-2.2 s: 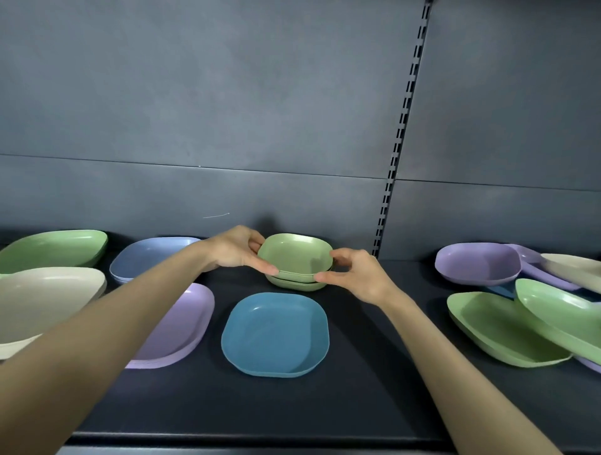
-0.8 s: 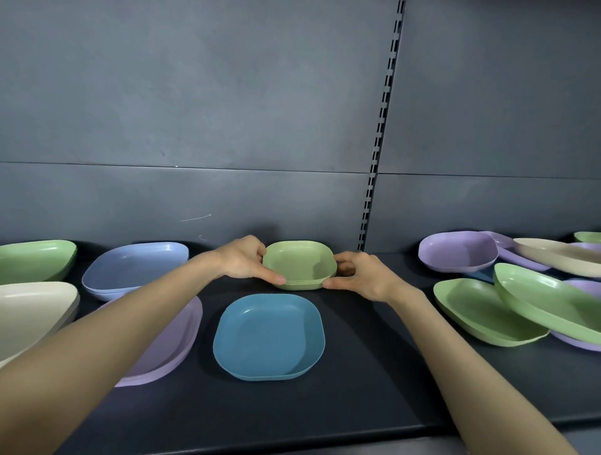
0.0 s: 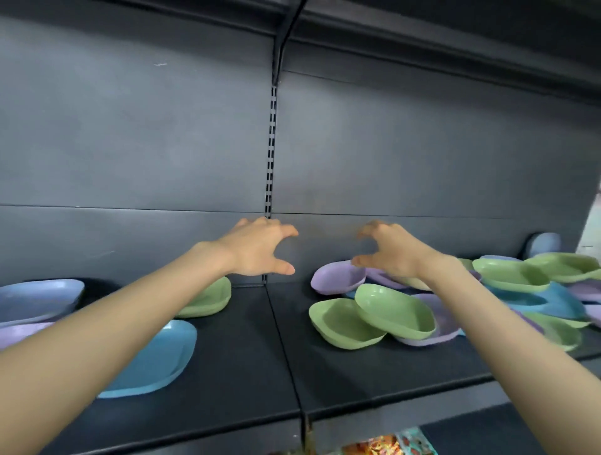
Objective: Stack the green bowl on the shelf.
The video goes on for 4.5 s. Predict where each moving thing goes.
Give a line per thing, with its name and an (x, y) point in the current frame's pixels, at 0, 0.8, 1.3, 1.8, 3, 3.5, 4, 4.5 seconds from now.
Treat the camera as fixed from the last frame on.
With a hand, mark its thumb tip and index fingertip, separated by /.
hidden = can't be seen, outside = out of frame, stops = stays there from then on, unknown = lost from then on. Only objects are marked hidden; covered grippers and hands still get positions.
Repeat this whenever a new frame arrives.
large green bowl: (394, 311) (394, 311) (392, 310) (383, 292) (360, 313) (355, 317) (305, 321) (305, 329)
small green bowl: (343, 324) (343, 324) (343, 324) (343, 324) (343, 324) (349, 347) (295, 349) (295, 352)
left hand: (297, 265)/(299, 227) (386, 332)/(373, 294) (376, 325)/(368, 309) (369, 313)/(360, 304) (346, 339)/(330, 327) (341, 348)/(328, 333) (282, 340)/(260, 313) (275, 344)/(259, 326)
right hand: (350, 256)/(352, 229) (428, 331)/(419, 298) (417, 337)/(408, 311) (411, 314)/(406, 299) (386, 325)/(379, 310) (378, 337)/(376, 321) (327, 334)/(335, 328) (329, 337)/(328, 326)

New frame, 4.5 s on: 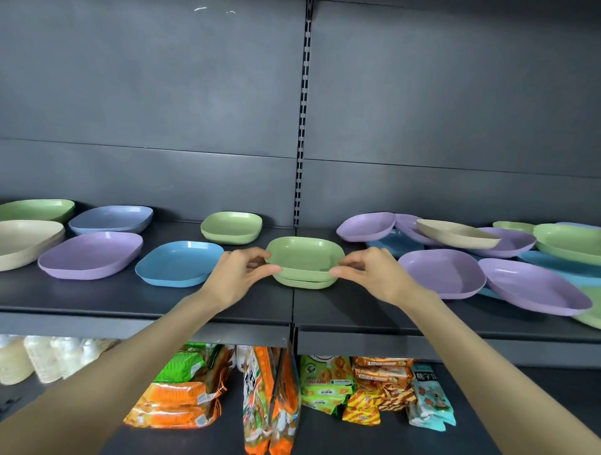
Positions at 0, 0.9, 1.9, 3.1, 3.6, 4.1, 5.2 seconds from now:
large green bowl: (304, 258) (258, 232) (43, 193) (55, 218) (42, 212) stops
small green bowl: (305, 282) (308, 266) (308, 266) (308, 266) (308, 266) (308, 266) (286, 244)
left hand: (279, 268)/(271, 253) (230, 249)/(217, 228) outside outside (58, 175)/(71, 153) (210, 228)/(218, 199) (262, 263)/(258, 241)
right hand: (328, 269)/(333, 262) (282, 245)/(288, 233) (38, 193)/(63, 188) (39, 200)/(65, 209) (117, 178)/(132, 165) (272, 229)/(283, 208) (289, 259)/(303, 230)

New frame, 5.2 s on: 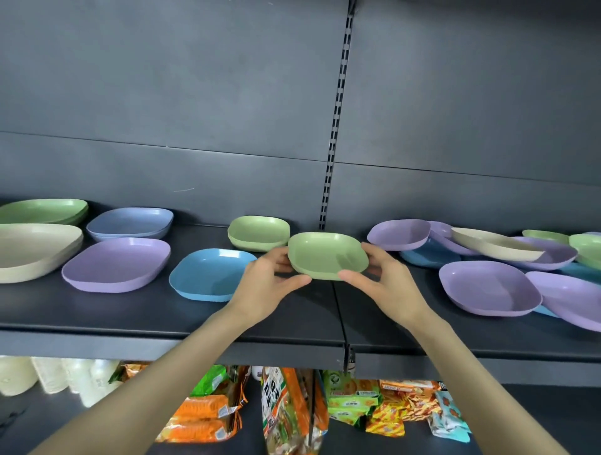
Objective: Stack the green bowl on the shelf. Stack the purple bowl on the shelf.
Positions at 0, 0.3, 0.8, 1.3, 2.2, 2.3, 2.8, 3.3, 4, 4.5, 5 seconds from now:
small green bowl: (327, 255) (281, 220) (260, 220) (260, 231) stops
purple bowl: (398, 234) (398, 234) (398, 234) (398, 234) (398, 234) (398, 234) (398, 234) (398, 234) (408, 226) (413, 234) (406, 283)
left hand: (307, 277)/(301, 252) (261, 236)/(253, 215) (240, 231)/(237, 222) (241, 242)/(238, 234) (272, 209)/(274, 184) (292, 203)/(295, 176) (393, 224)/(390, 193) (400, 252)/(387, 229) (386, 246)/(382, 228) (374, 262)/(366, 232) (361, 302)/(341, 272)
right hand: (339, 273)/(349, 241) (291, 235)/(300, 213) (259, 230)/(274, 216) (259, 241)/(281, 222) (322, 214)/(335, 197) (346, 210)/(356, 190) (456, 222)/(459, 195) (448, 241)/(447, 220) (415, 235)/(421, 215) (412, 259)/(403, 233) (396, 295)/(386, 266)

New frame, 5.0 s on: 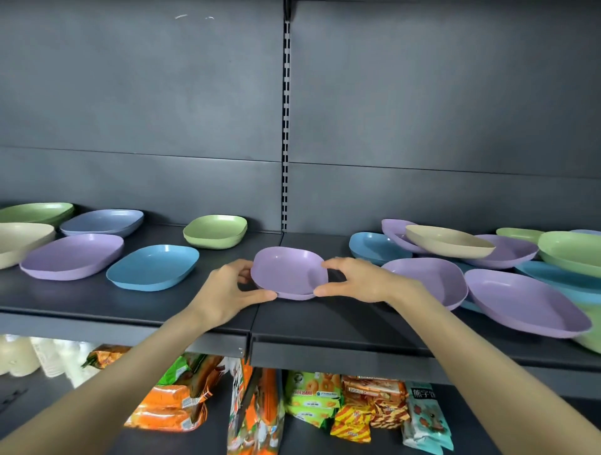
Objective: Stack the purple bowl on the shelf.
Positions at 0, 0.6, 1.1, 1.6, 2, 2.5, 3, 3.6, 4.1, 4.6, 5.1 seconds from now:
purple bowl: (289, 272) (280, 287) (280, 287) (280, 287) (280, 287) (280, 287) (280, 287) hidden hidden hidden hidden
purple bowl: (430, 280) (430, 280) (430, 280) (414, 284) (350, 256) (287, 266) (285, 270) (286, 275) (287, 283) stops
left hand: (276, 294)/(265, 266) (294, 288)/(288, 262) (394, 313)/(386, 274) (394, 301)/(385, 299) (326, 281)/(317, 273) (267, 286)/(255, 258) (262, 291)/(255, 263) (264, 304)/(259, 266) (278, 293)/(261, 244) (438, 285)/(428, 234) (527, 332)/(490, 281)
right hand: (313, 288)/(319, 262) (365, 287)/(370, 266) (450, 307)/(456, 281) (446, 300)/(447, 295) (375, 280)/(380, 256) (307, 282)/(313, 258) (305, 288)/(316, 263) (305, 295)/(317, 265) (328, 288)/(344, 267) (518, 281)/(526, 255) outside/(578, 301)

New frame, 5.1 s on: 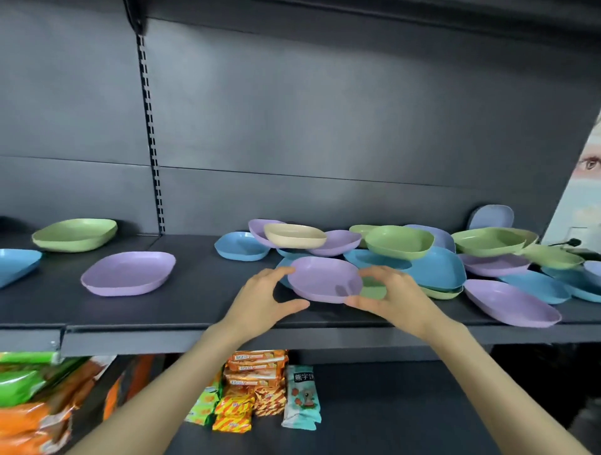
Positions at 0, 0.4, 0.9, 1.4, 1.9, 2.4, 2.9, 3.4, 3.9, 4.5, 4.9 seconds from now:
purple bowl: (325, 279) (323, 276) (197, 254) (120, 257) (127, 266) (131, 269) (19, 241) outside outside outside outside
left hand: (309, 300)/(296, 262) (305, 292)/(294, 272) (178, 277)/(164, 255) (90, 275)/(82, 251) (93, 283)/(93, 256) (102, 293)/(103, 267) outside outside outside outside outside
right hand: (340, 295)/(353, 273) (341, 293)/(349, 268) (218, 269)/(229, 251) (131, 272)/(152, 253) (133, 282)/(156, 263) (127, 286)/(153, 255) (18, 261)/(41, 227) outside outside outside outside

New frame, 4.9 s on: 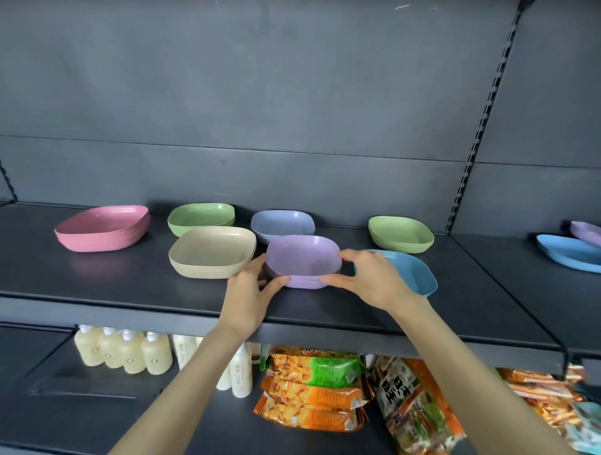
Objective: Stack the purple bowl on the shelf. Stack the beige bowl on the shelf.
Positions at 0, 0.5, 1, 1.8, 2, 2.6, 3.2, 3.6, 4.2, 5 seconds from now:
beige bowl: outside outside outside outside outside outside outside outside (489, 235) (224, 233)
left hand: (288, 273)/(284, 256) (282, 272)/(276, 252) (424, 210)/(422, 162) outside outside outside outside outside (557, 290)/(537, 250) (213, 256)/(181, 226)
right hand: (321, 275)/(341, 262) (332, 273)/(344, 258) (499, 219)/(505, 177) outside outside outside outside outside outside (263, 240)/(269, 224)

